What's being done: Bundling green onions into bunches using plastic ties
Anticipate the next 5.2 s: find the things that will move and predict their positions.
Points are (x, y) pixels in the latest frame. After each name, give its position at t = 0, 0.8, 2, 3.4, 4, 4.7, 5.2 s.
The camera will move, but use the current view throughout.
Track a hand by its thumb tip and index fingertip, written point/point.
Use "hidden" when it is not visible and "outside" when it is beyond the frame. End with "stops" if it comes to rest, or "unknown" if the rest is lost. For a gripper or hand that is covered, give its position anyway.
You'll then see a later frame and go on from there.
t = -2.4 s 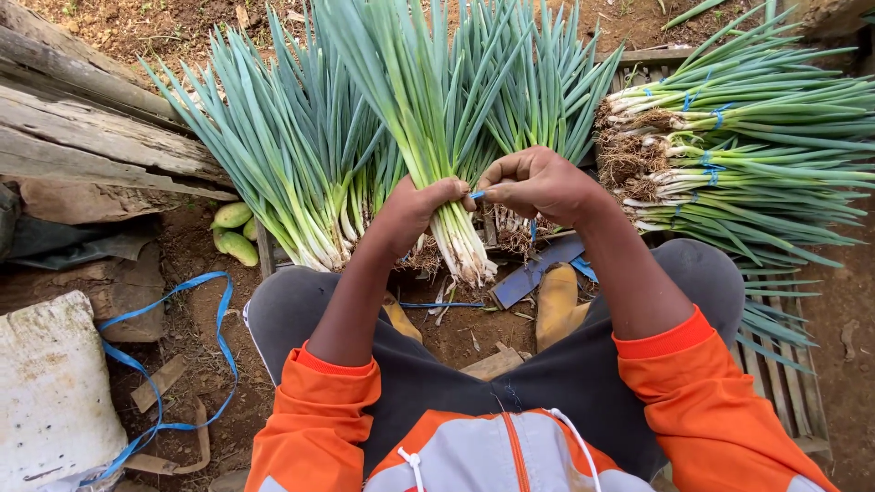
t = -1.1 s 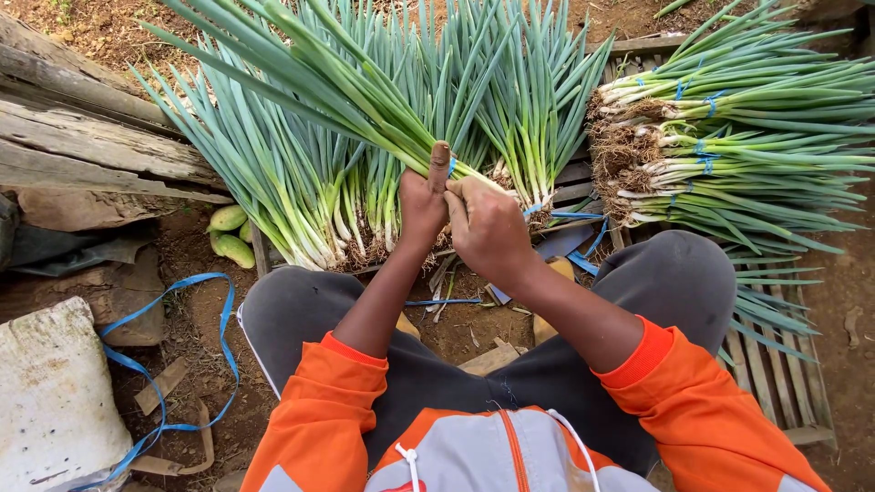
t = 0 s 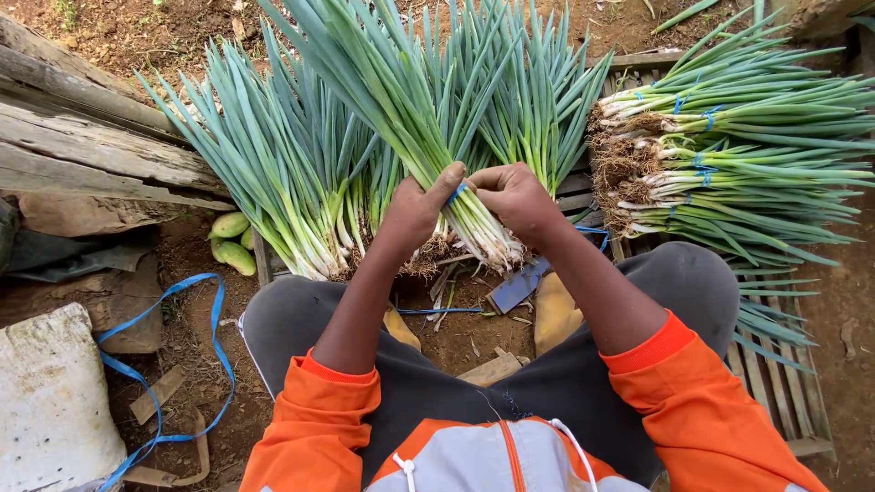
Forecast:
bunch of green onions: (410, 130) (453, 139) (453, 147) (453, 147) (453, 143) (457, 145) (455, 138)
short blue plastic tie: (458, 191) (466, 185) (456, 172) hidden hidden hidden (464, 190)
left hand: (469, 164)/(461, 180) (464, 176)/(434, 162) (463, 182)/(462, 192) (462, 187)/(458, 162) (459, 180)/(452, 165) (460, 194)/(460, 190) (464, 195)/(459, 202)
right hand: (458, 191)/(456, 197) (478, 185)/(478, 189) (462, 191)/(461, 177) (460, 193)/(456, 194) (450, 201)/(446, 202) (465, 191)/(462, 197) (466, 187)/(464, 190)

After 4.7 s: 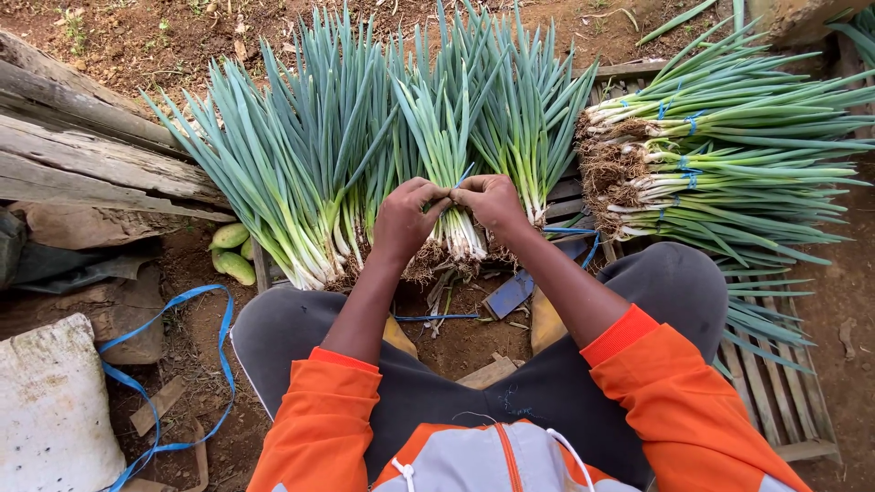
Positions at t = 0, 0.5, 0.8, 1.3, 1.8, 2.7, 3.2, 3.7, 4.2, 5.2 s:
short blue plastic tie: hidden (453, 196) (453, 191) (454, 194) (453, 197) (452, 204) (452, 216) (450, 209) stops
left hand: (449, 200)/(449, 196) (453, 201)/(448, 208) (451, 206)/(448, 206) (450, 191)/(442, 196) (448, 188)/(443, 195) (436, 198)/(434, 204) (443, 218)/(443, 222) (427, 212)/(431, 219) (427, 208)/(429, 216) (438, 197)/(428, 201)
right hand: (453, 197)/(451, 202) (455, 193)/(454, 196) (457, 194)/(456, 182) (461, 196)/(458, 193) (458, 199)/(461, 200) (472, 194)/(471, 201) (465, 195)/(470, 203) (494, 178)/(494, 179) (460, 205)/(454, 196) (450, 191)/(447, 189)

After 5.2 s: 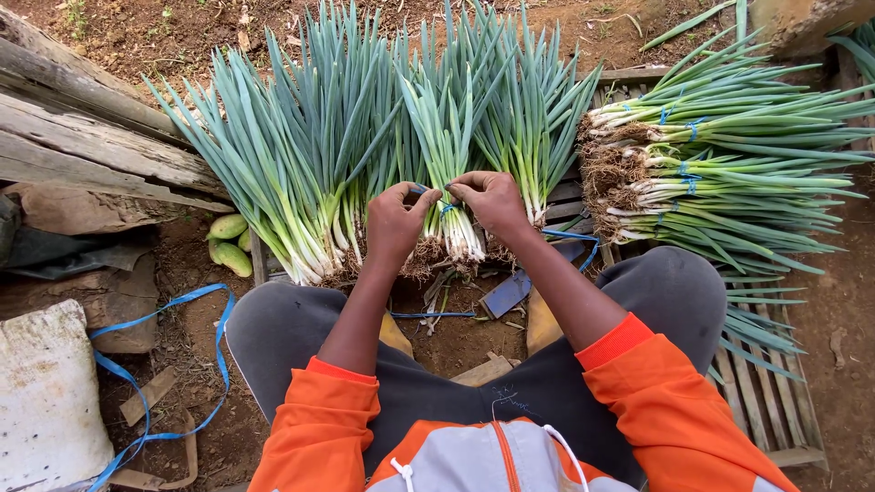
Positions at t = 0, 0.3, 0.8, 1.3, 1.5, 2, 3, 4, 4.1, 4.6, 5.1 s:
short blue plastic tie: (444, 204) (443, 213) (438, 213) (457, 188) (458, 187) (458, 192) (464, 185) hidden hidden (453, 207) (452, 207)
left hand: (439, 192)/(430, 196) (446, 191)/(433, 195) (447, 187)/(436, 193) (450, 196)/(448, 187) (450, 194)/(448, 194) (447, 199)/(444, 199) (456, 197)/(454, 199) (449, 197)/(450, 198) (449, 197)/(447, 200) (443, 207)/(448, 210) (448, 203)/(450, 208)
right hand: (451, 187)/(449, 185) (448, 200)/(445, 193) (442, 214)/(434, 208) (457, 193)/(454, 195) (459, 195)/(455, 196) (459, 190)/(455, 192) (459, 189)/(458, 186) (462, 196)/(474, 196) (460, 198)/(475, 197) (455, 201)/(465, 200) (457, 206)/(458, 203)

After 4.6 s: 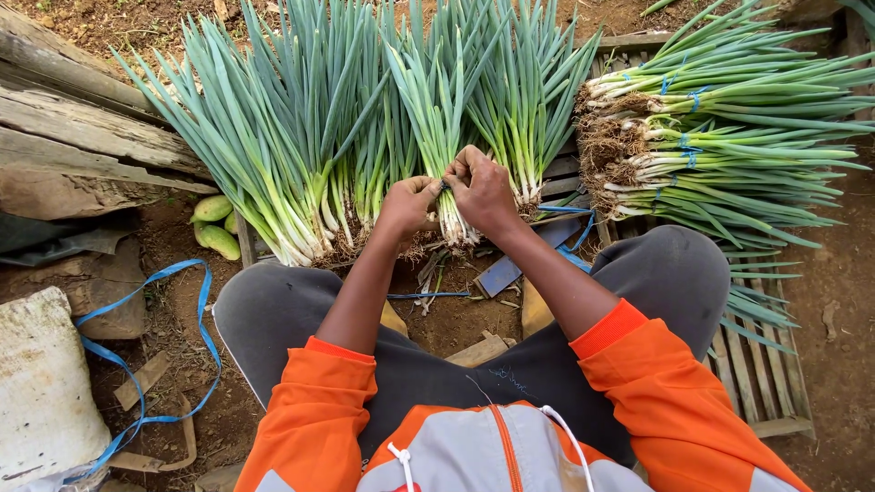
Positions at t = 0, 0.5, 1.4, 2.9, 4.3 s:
bunch of green onions: (437, 133) (437, 133) (435, 137) (424, 131) (379, 87)
left hand: (435, 186)/(440, 189) (440, 182)/(442, 187) (429, 181)/(432, 184) (475, 188)/(440, 176) (335, 157)/(322, 128)
right hand: (447, 179)/(457, 178) (449, 185)/(450, 182) (460, 189)/(460, 191) (423, 194)/(426, 163) (532, 77)/(529, 68)

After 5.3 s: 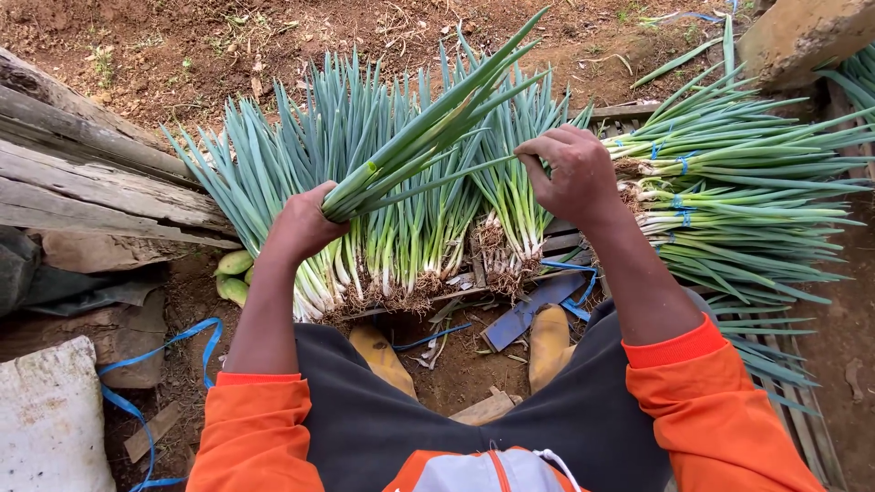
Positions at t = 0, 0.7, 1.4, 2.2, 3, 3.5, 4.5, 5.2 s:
bunch of green onions: (386, 167) (393, 176) (410, 184) (428, 174) (357, 172) (394, 191) (420, 192) (397, 195)
left hand: (354, 228)/(344, 204) (346, 224)/(339, 203) (356, 225)/(354, 206) (373, 214)/(373, 203) (320, 238)/(320, 234) (354, 249)/(355, 243) (372, 249)/(377, 236) (340, 241)/(348, 240)
right hand: (520, 153)/(519, 155) (511, 154)/(502, 138) (504, 159)/(505, 162) (538, 136)/(540, 147) (602, 107)/(596, 107) (535, 144)/(536, 108) (541, 140)/(545, 139) (532, 147)/(537, 148)

